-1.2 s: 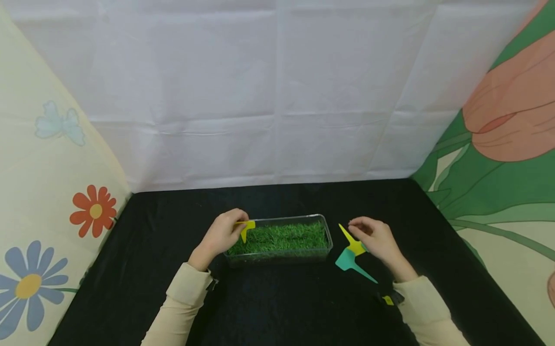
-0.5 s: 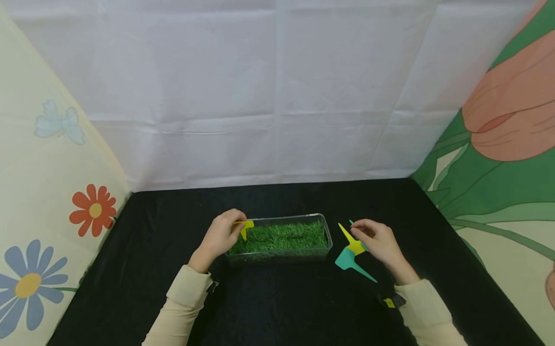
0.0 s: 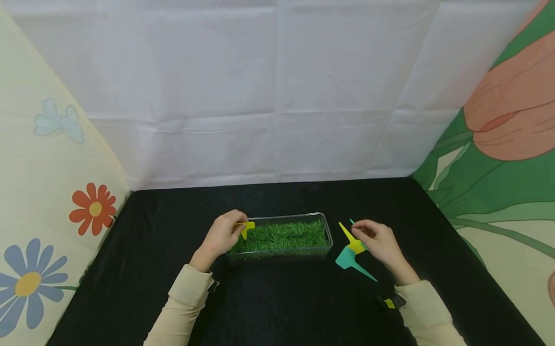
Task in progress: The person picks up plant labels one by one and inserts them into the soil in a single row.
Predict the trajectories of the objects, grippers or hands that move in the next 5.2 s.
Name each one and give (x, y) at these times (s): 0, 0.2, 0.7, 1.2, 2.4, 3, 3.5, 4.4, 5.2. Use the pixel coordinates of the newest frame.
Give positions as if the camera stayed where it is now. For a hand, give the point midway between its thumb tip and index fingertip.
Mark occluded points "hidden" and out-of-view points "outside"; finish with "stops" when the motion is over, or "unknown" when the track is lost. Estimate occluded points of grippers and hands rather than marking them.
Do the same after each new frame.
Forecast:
left hand: (258, 226) (259, 226) (260, 225) (261, 227) (263, 231) (261, 232) (260, 232) (244, 226) (211, 230)
right hand: (364, 229) (364, 229) (363, 229) (364, 231) (364, 233) (364, 235) (365, 235) (369, 236) (383, 237)

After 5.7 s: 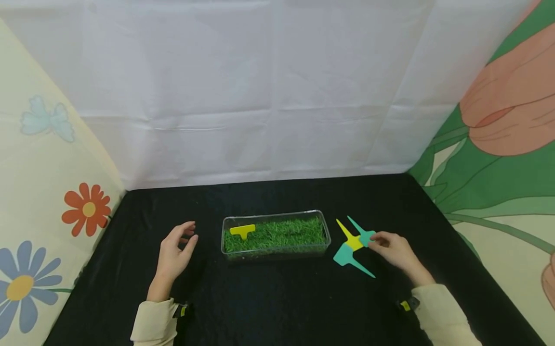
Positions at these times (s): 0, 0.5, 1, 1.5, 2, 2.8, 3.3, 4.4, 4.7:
teal plant label: (349, 259) (349, 259) (349, 259) (349, 259) (349, 259) (349, 260) (352, 261) (352, 241) (350, 233)
right hand: (381, 243) (367, 243) (358, 245) (354, 250) (355, 251) (358, 250) (365, 250) (372, 233) (372, 227)

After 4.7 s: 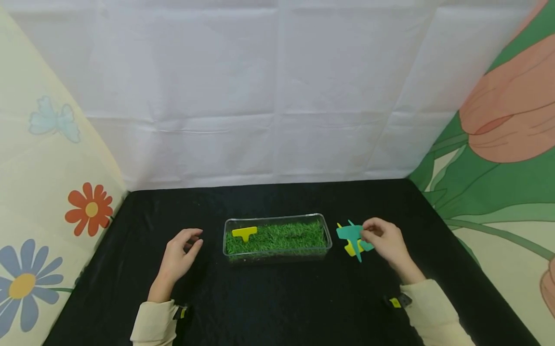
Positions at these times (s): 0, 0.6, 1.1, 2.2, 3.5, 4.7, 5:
teal plant label: (351, 236) (349, 228) (337, 224) (310, 219) (295, 220) (275, 216) (270, 216)
left hand: (213, 237) (215, 234) (227, 226) (279, 215) (306, 216) (287, 211) (281, 211)
right hand: (373, 231) (371, 223) (359, 220) (330, 214) (311, 215) (334, 222) (343, 225)

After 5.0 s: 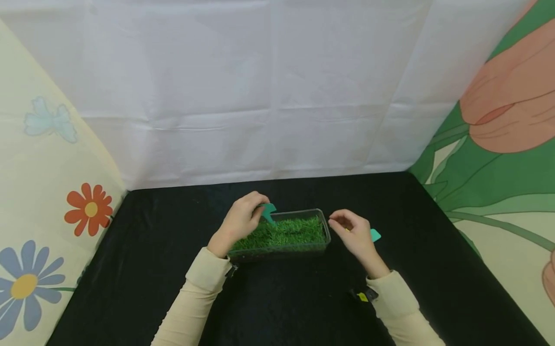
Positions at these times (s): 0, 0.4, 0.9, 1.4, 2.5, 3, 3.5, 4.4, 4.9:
teal plant label: (267, 212) (263, 215) (264, 219) (264, 222) (263, 225) stops
left hand: (278, 207) (275, 210) (277, 215) (279, 217) (277, 221) stops
right hand: (341, 220) (358, 226) (366, 232) (368, 234) (368, 238) (368, 240) stops

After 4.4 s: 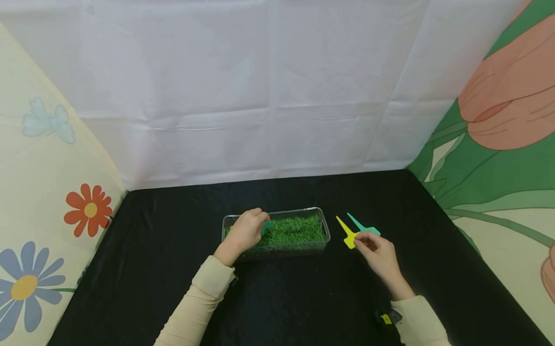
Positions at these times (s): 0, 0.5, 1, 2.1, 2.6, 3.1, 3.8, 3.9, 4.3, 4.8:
left hand: (278, 222) (278, 223) (279, 224) (278, 220) (256, 220) (225, 218) (207, 223) stops

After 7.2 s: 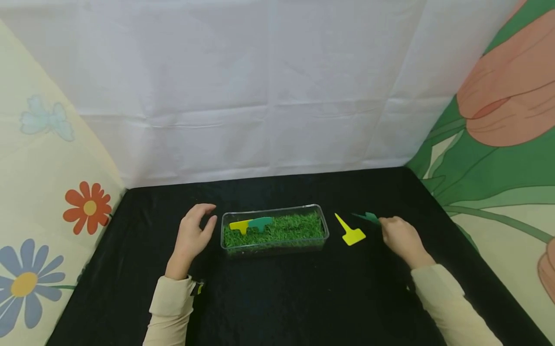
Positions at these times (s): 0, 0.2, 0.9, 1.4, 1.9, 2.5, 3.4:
teal plant label: (369, 218) (369, 216) (356, 210) (347, 206) (326, 206) (316, 208) (312, 210)
left hand: (227, 212) (239, 209) (302, 208) (324, 207) (331, 205) (326, 205) (323, 205)
right hand: (394, 225) (394, 222) (383, 212) (373, 206) (353, 206) (338, 207) (328, 206)

